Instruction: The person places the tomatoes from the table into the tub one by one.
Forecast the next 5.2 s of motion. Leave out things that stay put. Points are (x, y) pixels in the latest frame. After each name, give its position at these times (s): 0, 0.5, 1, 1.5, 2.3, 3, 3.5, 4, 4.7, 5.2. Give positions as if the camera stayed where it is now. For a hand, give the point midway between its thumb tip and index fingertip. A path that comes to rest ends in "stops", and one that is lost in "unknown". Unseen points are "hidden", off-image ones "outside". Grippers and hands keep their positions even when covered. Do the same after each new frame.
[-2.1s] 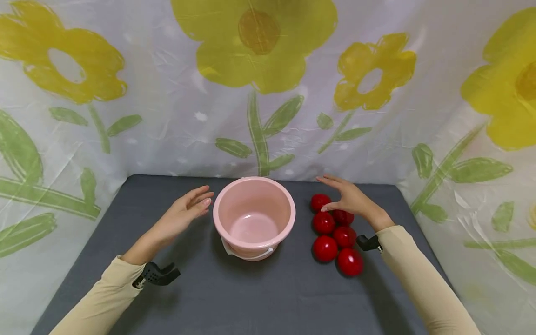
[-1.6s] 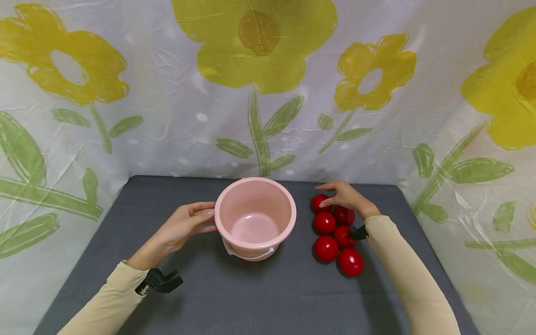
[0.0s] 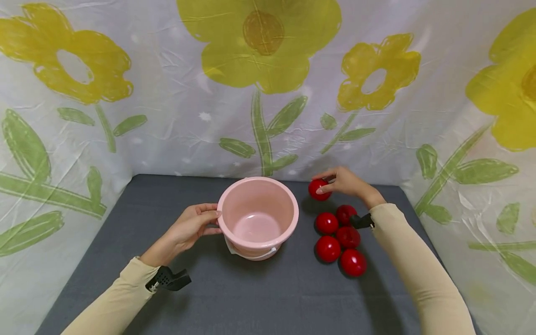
red tomato: (319, 189) (305, 177) (279, 180) (259, 188) (247, 206) (244, 216) (261, 219) stops
right hand: (309, 185) (296, 172) (267, 175) (245, 182) (233, 199) (229, 210) (231, 208) (238, 199) (293, 178) (323, 188)

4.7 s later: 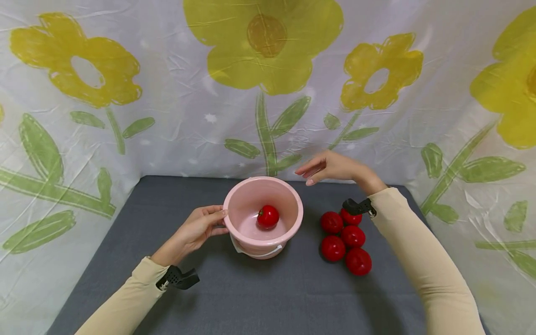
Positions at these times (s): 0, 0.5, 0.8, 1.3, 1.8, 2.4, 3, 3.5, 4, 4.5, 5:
red tomato: (351, 216) (351, 216) (351, 216) (350, 213) (351, 213) (351, 205) (337, 190) (319, 180) (299, 173) (278, 176) (258, 185)
right hand: (297, 178) (327, 188) (335, 196) (338, 208) (339, 211) (339, 201) (324, 185) (307, 176) (287, 169) (266, 173) (245, 181)

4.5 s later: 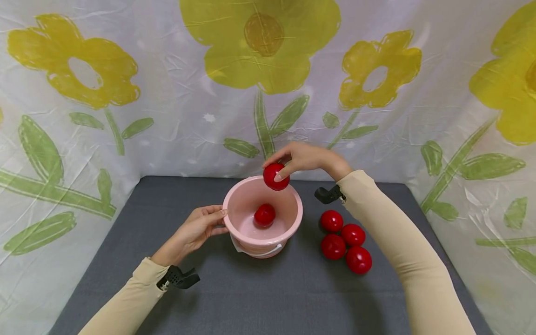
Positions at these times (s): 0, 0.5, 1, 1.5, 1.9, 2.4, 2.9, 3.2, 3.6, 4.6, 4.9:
red tomato: (276, 176) (256, 185) (252, 199) (250, 206) (250, 209) (275, 232) stops
right hand: (264, 172) (244, 181) (239, 196) (237, 204) (237, 208) (237, 207) (240, 200) (250, 188) (268, 179) (316, 199) (321, 206)

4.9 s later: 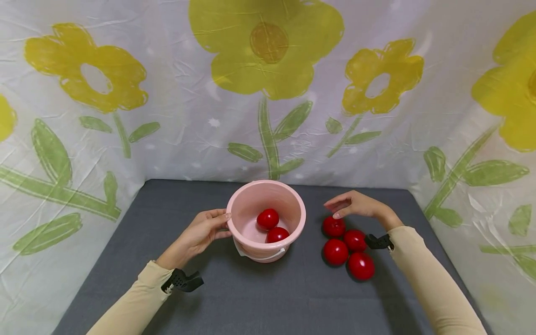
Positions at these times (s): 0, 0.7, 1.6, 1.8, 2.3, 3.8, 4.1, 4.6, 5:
red tomato: (333, 226) (334, 226) (333, 225) (333, 225) (335, 215) (315, 189) (305, 189) (286, 188) (272, 192)
right hand: (324, 210) (326, 220) (326, 221) (326, 219) (327, 211) (306, 184) (296, 184) (276, 183) (263, 187)

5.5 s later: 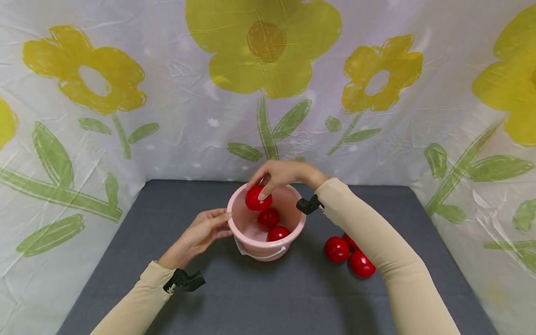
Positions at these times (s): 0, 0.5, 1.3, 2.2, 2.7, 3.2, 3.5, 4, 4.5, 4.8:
red tomato: (258, 198) (253, 208) (252, 230) stops
red tomato: (348, 241) (348, 241) (348, 241) (348, 241) (348, 241) (348, 241) (348, 241) (348, 241) (348, 241) (359, 237)
right hand: (248, 193) (243, 203) (242, 211) (253, 191) (279, 180) (315, 193) (328, 203) (339, 221) (343, 230) (344, 231)

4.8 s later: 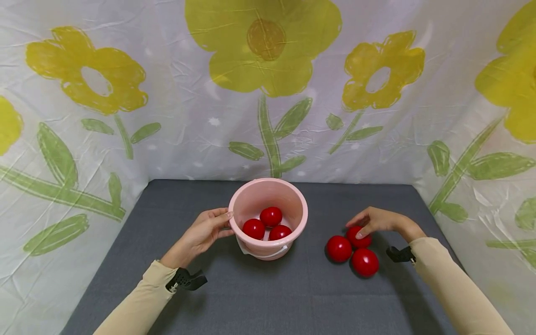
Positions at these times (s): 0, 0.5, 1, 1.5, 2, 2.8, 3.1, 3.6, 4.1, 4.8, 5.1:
red tomato: (359, 236) (360, 234) (356, 217) (348, 205) (334, 193) (306, 179) (295, 179) (276, 184) (263, 194) (262, 209) (262, 212)
right hand: (346, 230) (347, 228) (345, 211) (337, 199) (325, 187) (297, 173) (285, 173) (266, 178) (251, 189) (249, 205) (249, 208)

